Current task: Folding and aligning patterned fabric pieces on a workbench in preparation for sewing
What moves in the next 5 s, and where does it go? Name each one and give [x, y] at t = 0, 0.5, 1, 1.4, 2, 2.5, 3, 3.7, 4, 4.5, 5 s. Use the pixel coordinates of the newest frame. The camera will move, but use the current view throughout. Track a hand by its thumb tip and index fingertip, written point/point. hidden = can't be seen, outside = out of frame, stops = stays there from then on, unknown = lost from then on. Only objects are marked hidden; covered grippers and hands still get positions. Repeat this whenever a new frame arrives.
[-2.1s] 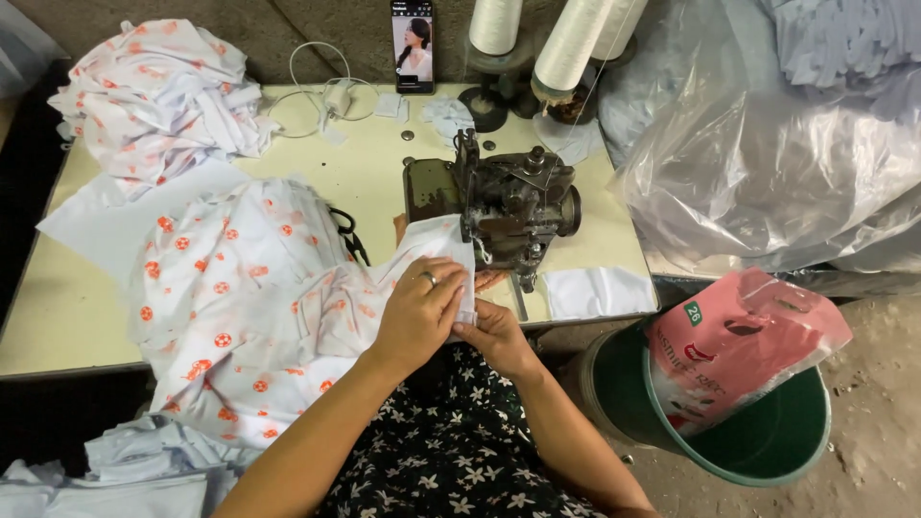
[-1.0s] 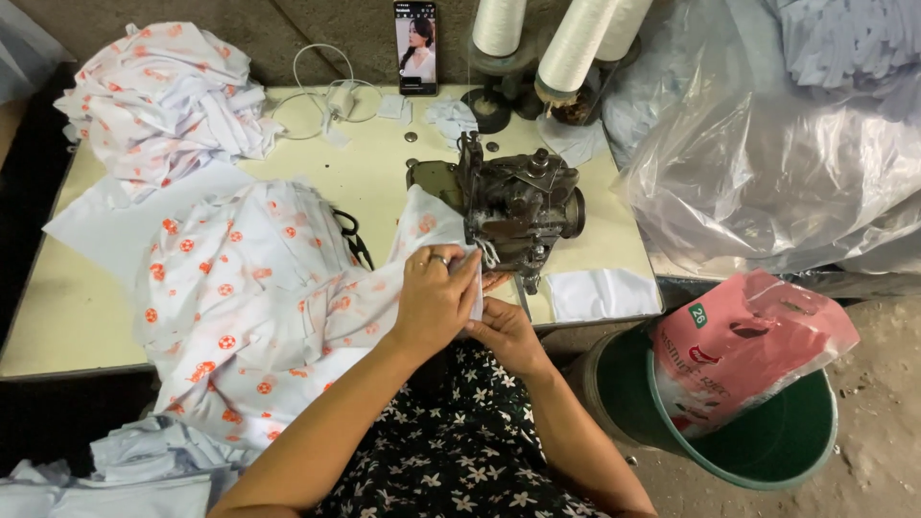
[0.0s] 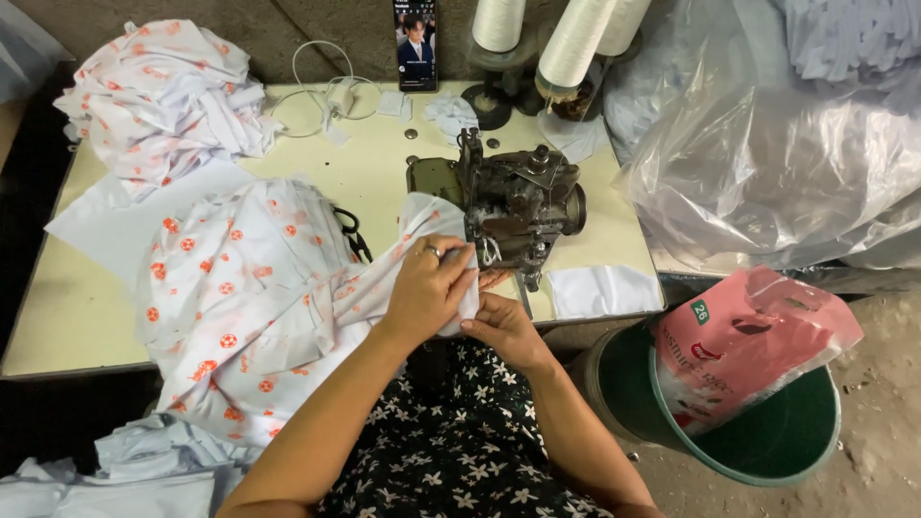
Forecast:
white garment with orange print: [374, 285] [373, 288] [373, 288] [378, 287] [387, 285] [428, 273] [467, 315] [395, 440] [347, 432] [220, 306] [119, 116]
white garment with orange print: [237, 302] [237, 302] [237, 302] [237, 302] [237, 302] [237, 302] [237, 302] [237, 302] [237, 302] [237, 302] [233, 340]
left hand: [475, 268]/[475, 247] [478, 280]/[480, 265] [474, 274]/[473, 260] [480, 290]/[481, 284] [472, 257]/[470, 245] [435, 239]/[426, 212] [524, 319]/[513, 279] [410, 452]/[380, 346] [334, 385]/[335, 407] [230, 259]/[131, 213] [353, 370]/[347, 362]
right hand: [449, 320]/[452, 318] [448, 317]/[447, 323] [455, 317]/[459, 324] [463, 318]/[462, 319] [463, 322]/[460, 304] [450, 292]/[444, 281] [542, 251]/[522, 260] [464, 422]/[444, 409] [412, 440]/[387, 398] [394, 365]/[405, 359] [421, 409]/[404, 400]

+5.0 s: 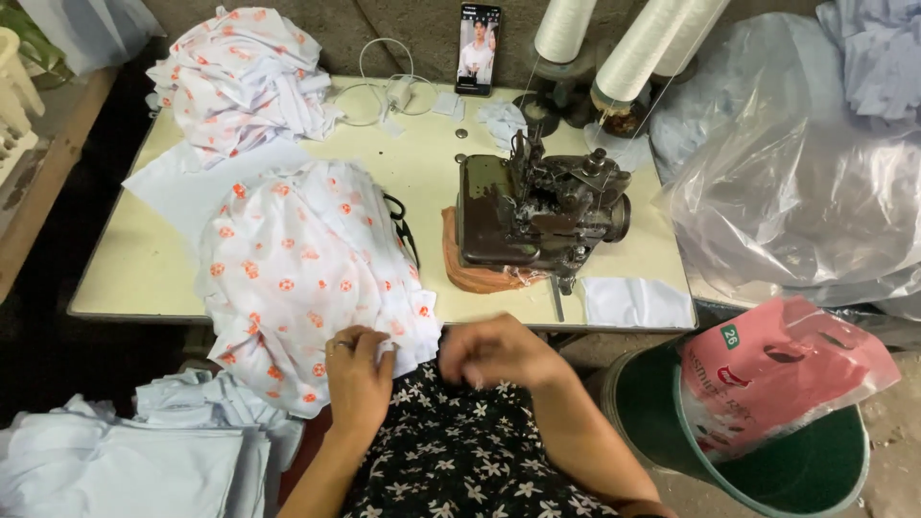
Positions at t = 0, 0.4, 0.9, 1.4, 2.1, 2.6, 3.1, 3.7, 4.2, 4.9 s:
white garment with orange print: [309, 285] [314, 273] [319, 273] [307, 284] [356, 301] [426, 367] [356, 299] [373, 305] [361, 305] [364, 300]
left hand: [389, 345]/[384, 336] [373, 350]/[377, 336] [368, 334]/[366, 332] [333, 260]/[345, 272] [382, 319]/[358, 286] [290, 329]/[291, 314] [231, 99]/[225, 101] [508, 246]/[492, 222] [525, 285]/[517, 247] [540, 276]/[526, 235]
right hand: [465, 377]/[448, 368] [477, 495]/[465, 499] outside/[632, 501] [474, 370]/[416, 314] [475, 273]/[480, 265] [528, 345]/[562, 345] [515, 310]/[521, 307] [479, 318]/[469, 312] [494, 325]/[486, 323] [495, 326]/[494, 323]

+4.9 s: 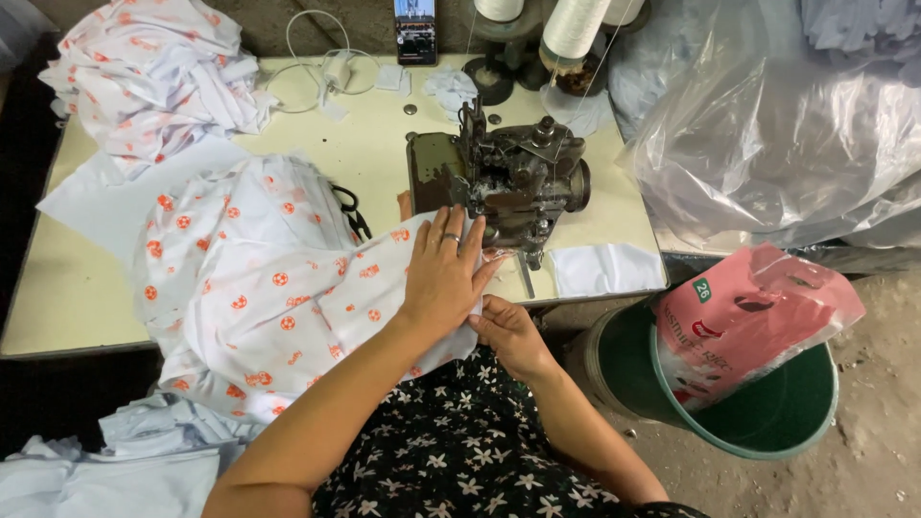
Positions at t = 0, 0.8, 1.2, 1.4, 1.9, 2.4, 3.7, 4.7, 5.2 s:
white garment with orange print: [317, 309] [305, 318] [303, 319] [308, 317] [308, 318] [296, 332] stops
plain white fabric strip: [606, 269] [606, 269] [606, 269] [606, 269] [606, 269] [606, 269] [604, 265] [502, 292] [498, 328]
pink plastic pouch: [748, 321] [748, 321] [748, 321] [748, 321] [728, 321] [755, 328] stops
left hand: [502, 260]/[483, 218] [445, 335]/[435, 304] [445, 337]/[441, 313] [448, 339]/[445, 315] [455, 345]/[455, 321] [470, 334]/[473, 324] [566, 271]/[578, 272] [515, 272]/[515, 278] [435, 285]/[421, 259]
right hand: [461, 317]/[459, 314] [497, 260]/[495, 260] [490, 291]/[504, 260] [514, 268]/[502, 272] [814, 264]/[807, 252] [718, 256]/[722, 246] [661, 238]/[649, 238] [533, 318]/[520, 214] [530, 313]/[534, 304]

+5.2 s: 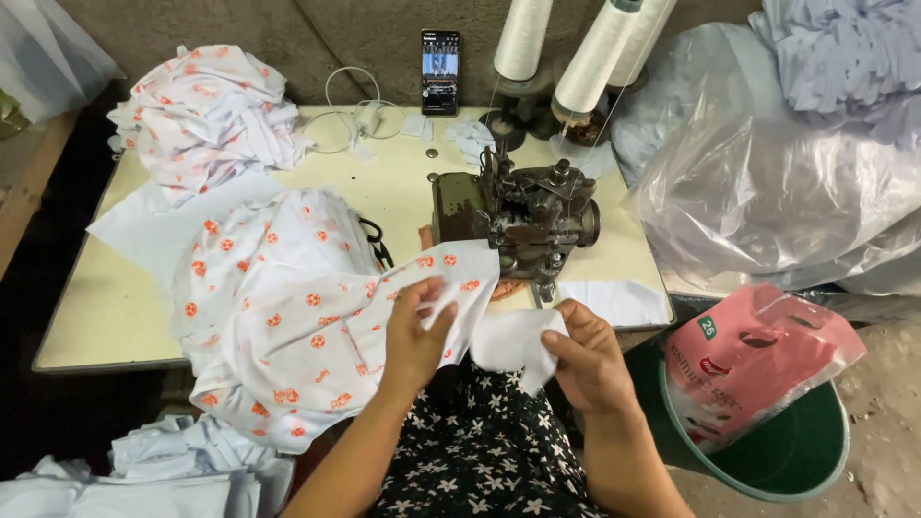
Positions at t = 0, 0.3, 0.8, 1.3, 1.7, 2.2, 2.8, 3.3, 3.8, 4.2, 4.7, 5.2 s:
white garment with orange print: [331, 338] [331, 338] [331, 338] [331, 338] [331, 338] [331, 338] [331, 338] [331, 338] [331, 338] [331, 338] [351, 327] [353, 326]
plain white fabric strip: [515, 345] [474, 334] [491, 326] [463, 315] [490, 295] [468, 323] [511, 339] [478, 295] [488, 305] [485, 317] [486, 319] [487, 346]
left hand: [455, 306]/[442, 283] [511, 356]/[507, 314] [494, 316]/[496, 304] [465, 273]/[459, 267] [505, 298]/[492, 309] [470, 267]/[462, 278] [479, 262]/[476, 278] [455, 238]/[453, 229] [481, 237]/[474, 217] [479, 249]/[473, 234] [482, 249]/[480, 248] [518, 291]/[497, 251]
right hand: [544, 333]/[548, 325] [486, 338]/[491, 286] [532, 393]/[542, 232] [485, 340]/[490, 337] [489, 297]/[477, 289] [474, 360]/[460, 330] [541, 415]/[504, 374] [504, 356]/[499, 360] [497, 375]/[495, 379] [496, 381]/[505, 404] [492, 379]/[504, 374] [491, 379]/[490, 379]

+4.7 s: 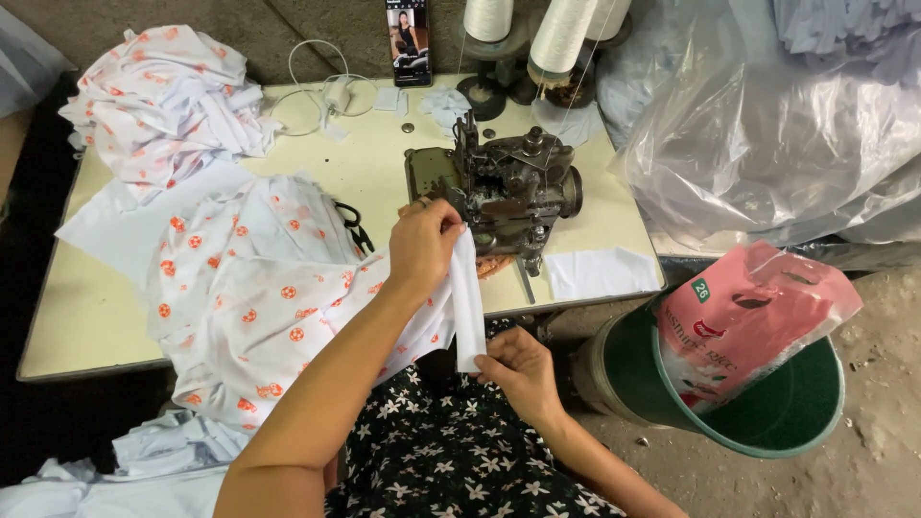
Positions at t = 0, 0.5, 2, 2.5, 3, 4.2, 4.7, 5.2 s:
white garment with orange print: [317, 319] [309, 317] [340, 301] [338, 284] [339, 278] [329, 286] stops
plain white fabric strip: [466, 299] [469, 326] [459, 257] [458, 236] [454, 208] [445, 196] [443, 195] [438, 186]
left hand: [460, 226]/[458, 225] [498, 268]/[475, 228] [475, 264]/[479, 245] [466, 262]/[468, 266] [474, 252]/[471, 257] [468, 239]/[468, 244] [474, 244]/[469, 255] [470, 249]/[469, 243]
right hand: [477, 359]/[488, 353] [477, 358]/[475, 358] [492, 264]/[475, 261] [486, 259]/[474, 261] [487, 257]/[476, 259] [502, 252]/[477, 254] [496, 243]/[479, 251] [516, 251]/[493, 248]

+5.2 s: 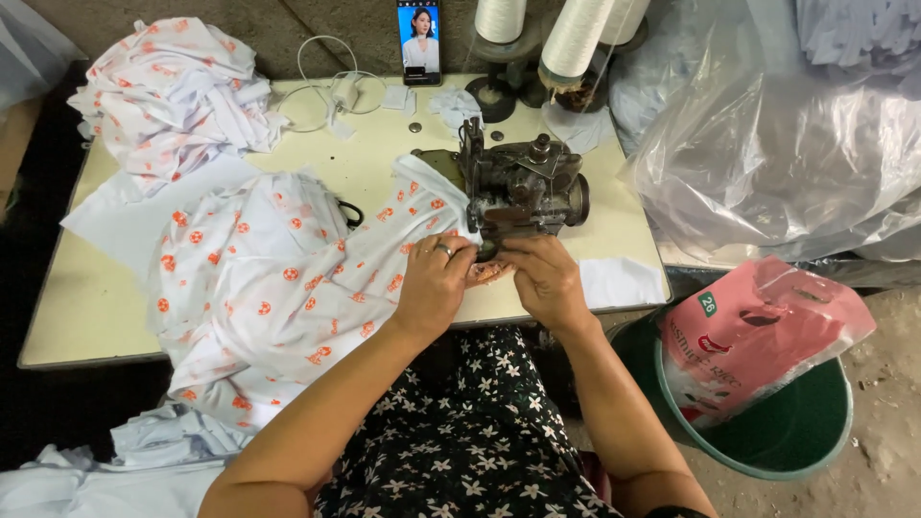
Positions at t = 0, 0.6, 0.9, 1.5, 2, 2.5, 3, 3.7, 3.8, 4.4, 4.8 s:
white garment with orange print: [324, 299] [308, 311] [312, 313] [346, 304] [332, 325] [337, 368] [366, 305] [338, 318] [338, 316] [318, 320] [318, 320]
plain white fabric strip: [446, 190] [454, 214] [447, 264] [430, 244] hidden hidden hidden hidden hidden hidden hidden
left hand: [476, 255]/[475, 249] [454, 207]/[440, 185] [444, 258]/[443, 246] [358, 223]/[349, 214] [218, 309]/[100, 295] [291, 312]/[292, 310] [438, 208]/[435, 197] [500, 273]/[482, 237] [502, 270]/[484, 235] [529, 301]/[529, 288] [571, 275]/[565, 269]
right hand: [523, 259]/[499, 256] [503, 321]/[487, 288] [429, 326]/[429, 305] [415, 376]/[410, 361] [465, 294]/[461, 285] [379, 422]/[375, 402] [422, 353]/[422, 339] [451, 383]/[447, 380] [457, 378]/[454, 381] [561, 284]/[563, 285] [573, 276]/[574, 274]

